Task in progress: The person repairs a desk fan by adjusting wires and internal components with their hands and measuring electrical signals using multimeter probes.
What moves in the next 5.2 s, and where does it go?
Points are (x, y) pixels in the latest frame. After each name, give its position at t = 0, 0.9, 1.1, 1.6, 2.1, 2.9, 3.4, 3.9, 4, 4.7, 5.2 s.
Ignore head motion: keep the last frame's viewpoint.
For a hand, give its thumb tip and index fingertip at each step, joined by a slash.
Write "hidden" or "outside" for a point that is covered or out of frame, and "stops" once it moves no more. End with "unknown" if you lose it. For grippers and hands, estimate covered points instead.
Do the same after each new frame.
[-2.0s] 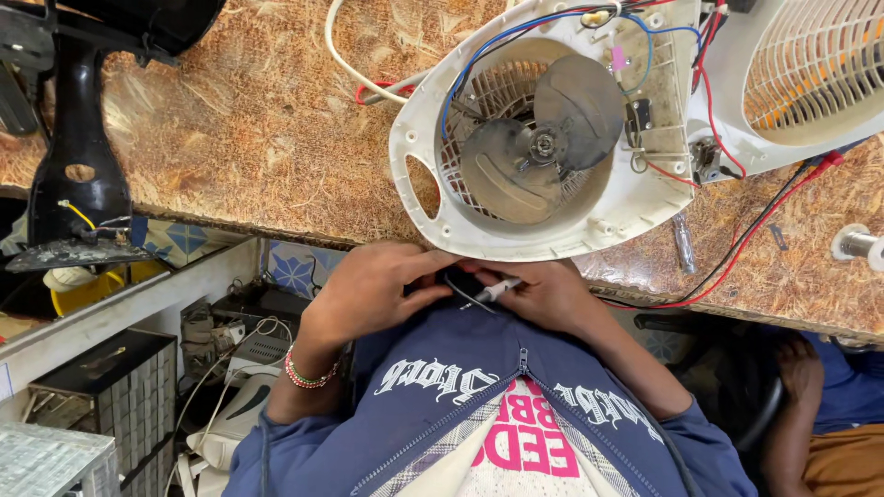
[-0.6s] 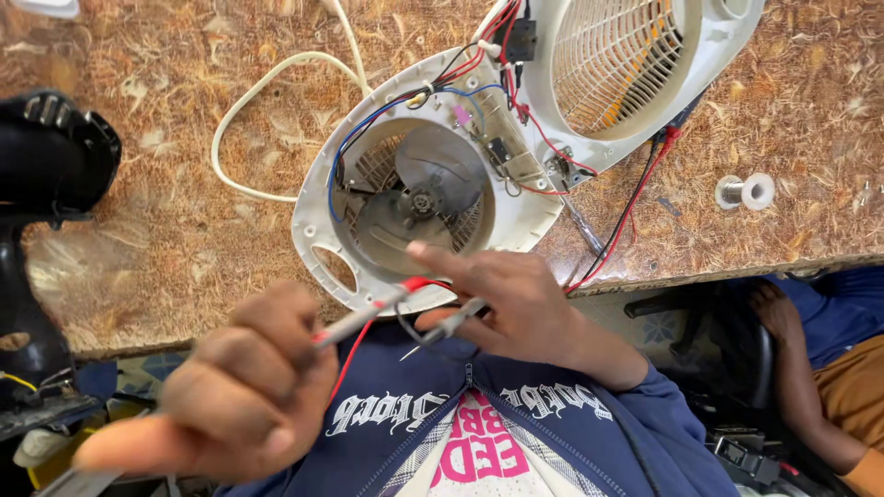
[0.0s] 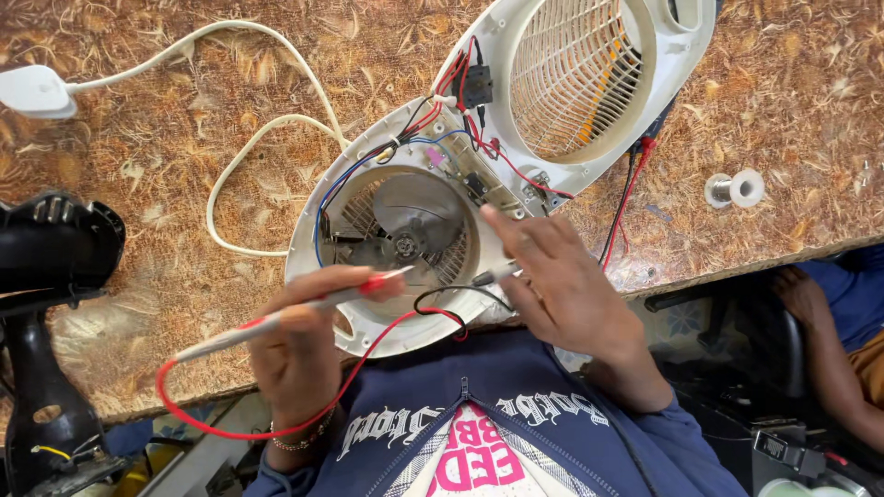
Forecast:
opened white desk fan: (486, 163) (486, 163) (486, 163) (486, 163) (486, 163) (486, 163) (488, 159) (484, 157) (479, 157) (499, 168) (422, 124)
red-tipped grey multimeter probe: (283, 316) (348, 337) (350, 336) (353, 338) (354, 337) (337, 58) (370, 85) (370, 94) (360, 96) (325, 149) (294, 272)
black-tipped grey multimeter probe: (508, 271) (529, 305) (511, 308) (514, 319) (516, 318) (553, 126) (501, 49) (515, 59) (553, 76) (545, 297) (553, 212)
left hand: (297, 314)/(360, 273) (411, 303)/(392, 285) (429, 301)/(406, 287) (421, 299)/(404, 286) (421, 298)/(406, 283) (421, 62)/(416, 51) (415, 80)/(425, 55) (398, 77)/(407, 51) (392, 75)/(403, 50) (350, 139)/(375, 132) (316, 234)/(319, 210)
right hand: (498, 277)/(488, 208) (580, 304)/(518, 293) (492, 328)/(490, 294) (496, 325)/(490, 315) (501, 322)/(495, 312) (529, 115)/(521, 91) (429, 50)/(468, 20) (481, 43)/(486, 33) (530, 47)/(526, 28) (506, 285)/(534, 276) (519, 203)/(537, 192)

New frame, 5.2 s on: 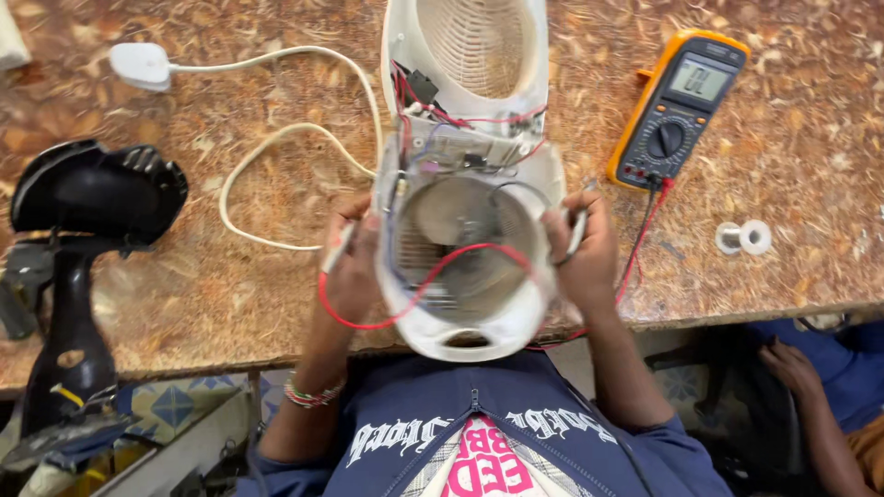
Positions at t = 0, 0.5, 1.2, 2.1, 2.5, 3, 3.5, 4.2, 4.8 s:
opened white desk fan: (467, 141) (462, 162) (463, 162) (491, 177) (462, 187) (454, 193) stops
red-tipped grey multimeter probe: (338, 248) (331, 299) (332, 297) (232, 272) (252, 279) (260, 290) (320, 290) (329, 281) (336, 262)
black-tipped grey multimeter probe: (579, 228) (607, 181) (627, 178) (618, 336) (641, 302) (672, 258) (522, 259) (494, 286) (495, 279)
left hand: (367, 215)/(369, 198) (358, 283)/(380, 285) (308, 305)/(396, 266) (191, 243)/(222, 270) (250, 235)/(278, 249) (335, 267)/(332, 250) (374, 265)/(384, 256) (377, 257)/(387, 251) (392, 240)/(398, 241)
right hand: (549, 216)/(566, 210) (570, 163)/(584, 155) (602, 193)/(593, 168) (562, 340)/(595, 315) (616, 278)/(623, 281) (695, 258)/(647, 217) (498, 258)/(490, 252) (464, 296)/(456, 270) (463, 280)/(459, 261)

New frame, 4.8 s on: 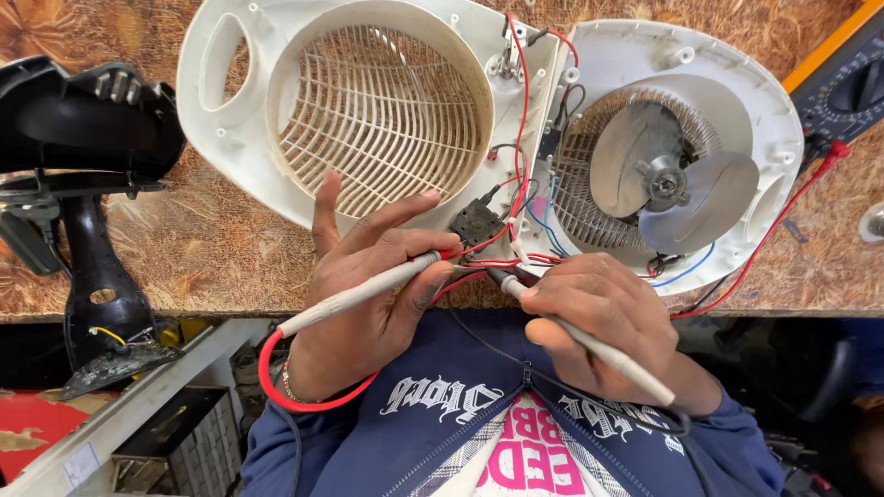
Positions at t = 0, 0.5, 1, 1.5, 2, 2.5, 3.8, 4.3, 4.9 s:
opened white desk fan: (525, 144) (525, 144) (525, 144) (525, 144) (523, 143) (522, 142) (464, 136) (456, 142) (494, 176)
red-tipped grey multimeter probe: (370, 289) (370, 301) (306, 359) (384, 289) (380, 285) (380, 289) (289, 314) (230, 304) (307, 314)
black-tipped grey multimeter probe: (583, 338) (571, 343) (584, 318) (600, 303) (596, 321) (564, 349) (431, 272) (611, 329) (742, 361)
left hand: (446, 266)/(452, 255) (446, 271)/(453, 268) (377, 380)/(407, 378) (411, 263)/(459, 265) (413, 260)/(457, 254) (415, 262)/(458, 273) (308, 302)/(366, 233) (177, 302)/(324, 239) (362, 320)/(367, 298)
right hand: (537, 331)/(533, 297) (518, 333)/(535, 304) (545, 319)/(545, 292) (569, 295)/(556, 279) (569, 316)/(560, 296) (532, 352)/(531, 321) (382, 293)/(418, 261) (619, 375)/(611, 322) (783, 409)/(723, 334)

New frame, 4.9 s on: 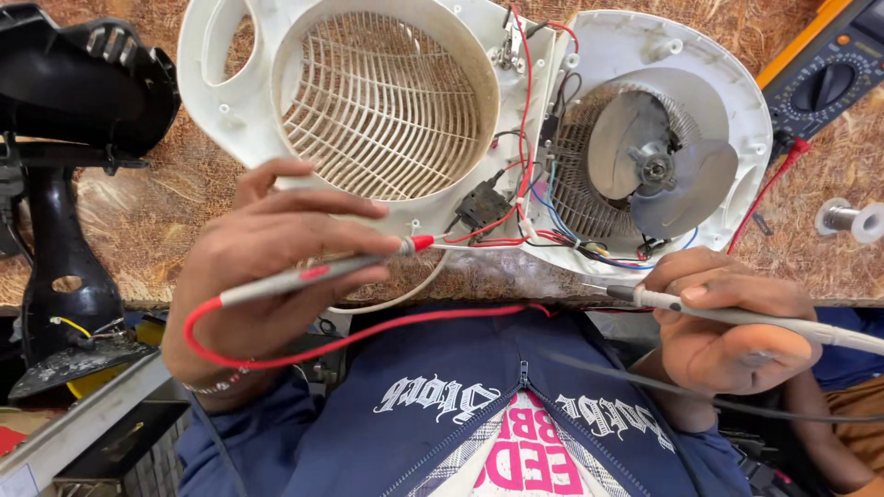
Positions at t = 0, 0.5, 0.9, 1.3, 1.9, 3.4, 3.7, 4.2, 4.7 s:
red-tipped grey multimeter probe: (329, 271) (369, 250) (375, 278) (379, 269) (375, 267) (386, 253) (390, 255) (388, 258) (388, 263)
black-tipped grey multimeter probe: (746, 318) (733, 299) (720, 287) (718, 290) (720, 287) (728, 291) stops
left hand: (384, 278)/(391, 254) (409, 260)/(420, 239) (412, 289)/(432, 262) (388, 287)/(423, 259) (376, 292)/(428, 281) (393, 273)/(412, 243) (393, 268)/(413, 248) (389, 270)/(408, 250) (387, 274)/(405, 255)
right hand: (788, 356)/(725, 296) (760, 329)/(682, 278) (747, 315)/(698, 284) (747, 313)/(669, 278) (748, 307)/(671, 275) (762, 311)/(689, 279) stops

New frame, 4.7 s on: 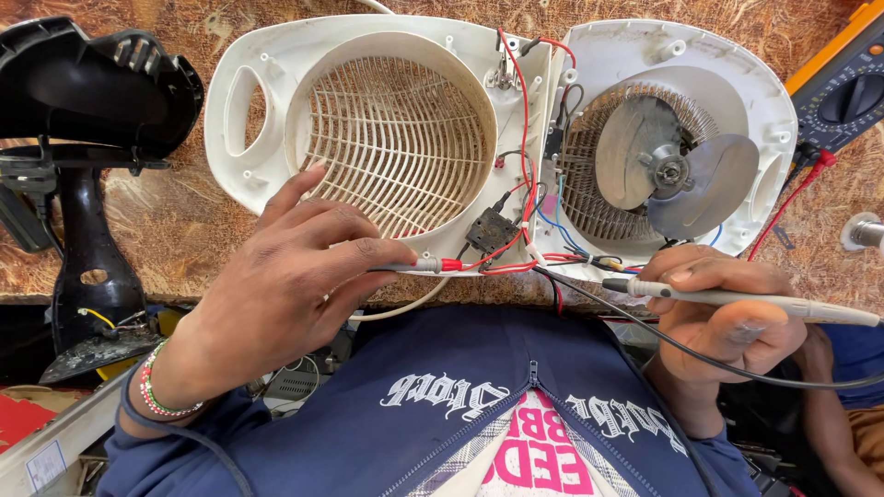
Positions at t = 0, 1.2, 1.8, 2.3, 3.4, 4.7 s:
red-tipped grey multimeter probe: (394, 265) (404, 267) (411, 274) (410, 278) (408, 267) (409, 271)
black-tipped grey multimeter probe: (738, 301) (737, 311) (734, 310) (735, 311) (740, 313) (606, 348)
left hand: (392, 276)/(410, 257) (401, 272)/(412, 251) (407, 280)/(414, 255) (402, 284)/(404, 270) (410, 270)/(400, 257) (406, 276)/(401, 259)
right hand: (771, 323)/(694, 287) (767, 338)/(688, 296) (765, 338)/(687, 296) (769, 337)/(691, 297) (769, 345)/(734, 306) (597, 352)/(565, 316)

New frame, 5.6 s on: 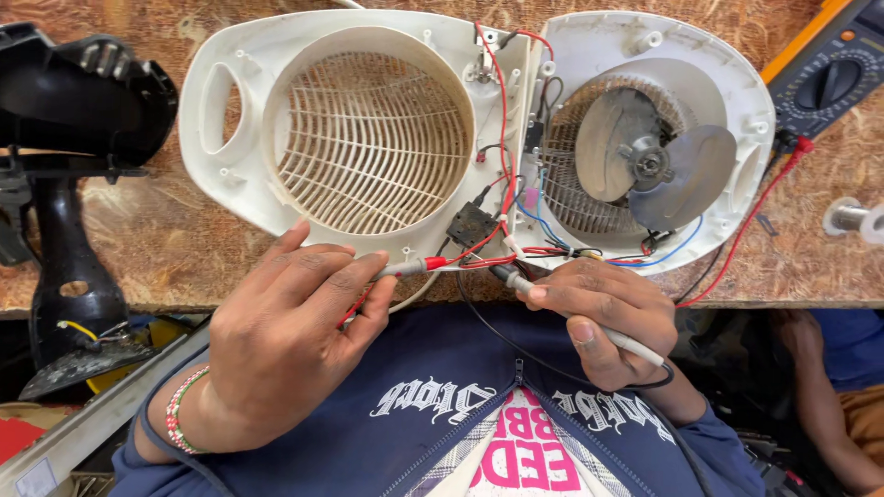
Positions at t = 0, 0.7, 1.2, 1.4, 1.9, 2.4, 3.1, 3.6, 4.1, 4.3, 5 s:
opened white desk fan: (506, 141) (506, 141) (506, 141) (506, 141) (484, 126) (502, 144) stops
red-tipped grey multimeter probe: (387, 272) (358, 274) (405, 357) (362, 364) (259, 317) (290, 294) (339, 271) stops
black-tipped grey multimeter probe: (580, 316) (596, 314) (511, 318) (511, 316) (621, 312) (591, 303) (589, 307) (587, 293) (557, 316) (583, 309) (598, 250)
left hand: (384, 273)/(378, 260) (361, 281)/(360, 261) (339, 406)/(428, 390) (357, 378)/(430, 344) (294, 327)/(344, 293) (299, 310)/(310, 259) (361, 256)/(363, 223) (358, 245)/(367, 221) stops
right hand: (583, 323)/(541, 297) (603, 318)/(556, 294) (487, 333)/(477, 319) (484, 333)/(482, 317) (593, 326)/(575, 288) (558, 294)/(558, 278) (559, 301)/(552, 278) (550, 288)/(547, 269) (532, 314)/(523, 291) (542, 309)/(537, 283) (580, 248)/(562, 241)

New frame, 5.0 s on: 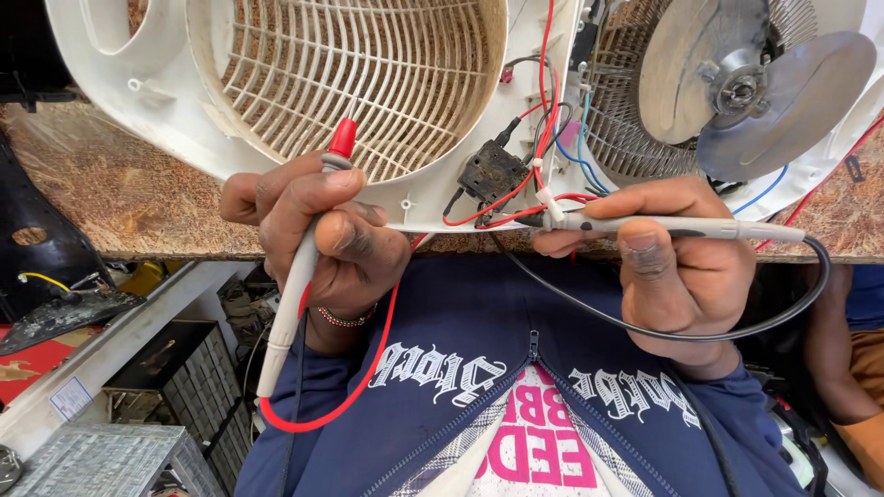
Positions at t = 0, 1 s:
red-tipped grey multimeter probe: (304, 262) (326, 251)
black-tipped grey multimeter probe: (660, 226) (650, 273)
left hand: (324, 227)/(337, 181) (366, 234)/(367, 148)
right hand: (638, 227)/(608, 207) (592, 274)/(577, 214)

